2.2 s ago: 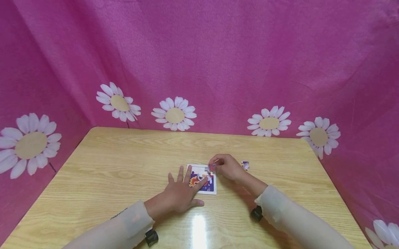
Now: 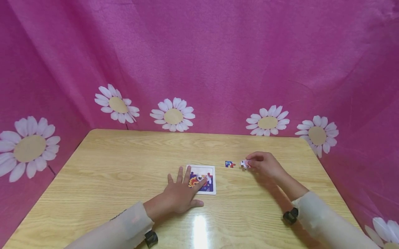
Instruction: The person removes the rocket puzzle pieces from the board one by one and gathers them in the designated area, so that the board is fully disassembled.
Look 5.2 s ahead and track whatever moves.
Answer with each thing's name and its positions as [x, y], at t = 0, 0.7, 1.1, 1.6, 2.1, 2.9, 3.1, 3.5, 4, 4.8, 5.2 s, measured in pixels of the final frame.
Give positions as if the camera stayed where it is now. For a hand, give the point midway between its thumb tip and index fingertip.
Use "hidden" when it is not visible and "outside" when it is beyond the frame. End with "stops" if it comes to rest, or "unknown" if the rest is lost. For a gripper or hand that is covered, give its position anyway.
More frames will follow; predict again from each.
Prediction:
red and white corner puzzle piece: [247, 165] [257, 166] [257, 165] [257, 165] [257, 166] [257, 166] [257, 166] hidden hidden hidden [258, 166]
right hand: [247, 159] [256, 161] [257, 161] [257, 161] [257, 162] [258, 161] [257, 160] [252, 160] [246, 160] [233, 161] [227, 162]

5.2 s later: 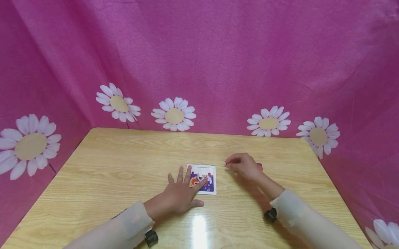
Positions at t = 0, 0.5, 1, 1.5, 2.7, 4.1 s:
right hand: [227, 163] [215, 164] [207, 166] [206, 168] [197, 168] [195, 168]

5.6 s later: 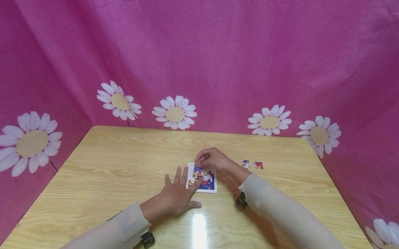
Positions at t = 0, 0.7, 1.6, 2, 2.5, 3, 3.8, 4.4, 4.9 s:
purple and orange flame puzzle piece: [198, 172] [211, 171] [228, 177] [232, 179] stops
right hand: [199, 162] [211, 162] [228, 167] [232, 169] [232, 169] [231, 169] [210, 165] stops

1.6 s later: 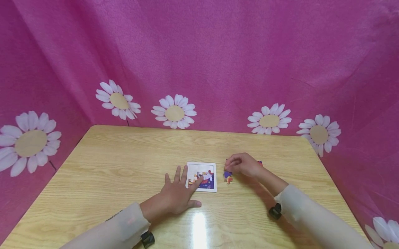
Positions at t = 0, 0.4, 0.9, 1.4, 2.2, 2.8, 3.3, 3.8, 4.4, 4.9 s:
right hand: [228, 166] [231, 168] [232, 168] [231, 168] [210, 164] [208, 166] [208, 166] [203, 166] stops

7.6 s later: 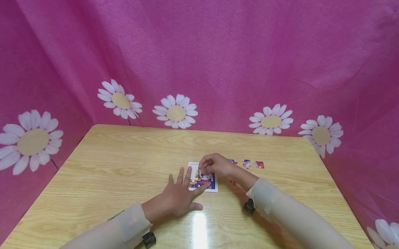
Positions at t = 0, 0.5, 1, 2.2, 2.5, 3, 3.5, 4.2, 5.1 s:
rocket window puzzle piece: [204, 176] [205, 175] [210, 173] [237, 175] [243, 176] [248, 178] stops
right hand: [204, 168] [204, 168] [211, 166] [235, 169] [241, 170] [246, 172] [246, 172] [241, 169] [220, 167]

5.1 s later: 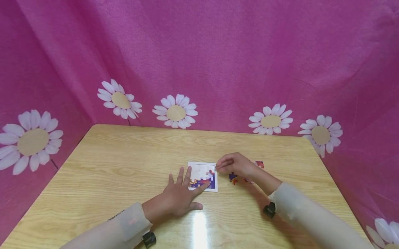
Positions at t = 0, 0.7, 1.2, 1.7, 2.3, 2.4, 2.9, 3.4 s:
right hand: [220, 167] [213, 168] [213, 167] [213, 167] [211, 169] [211, 169] [212, 167] [216, 166]

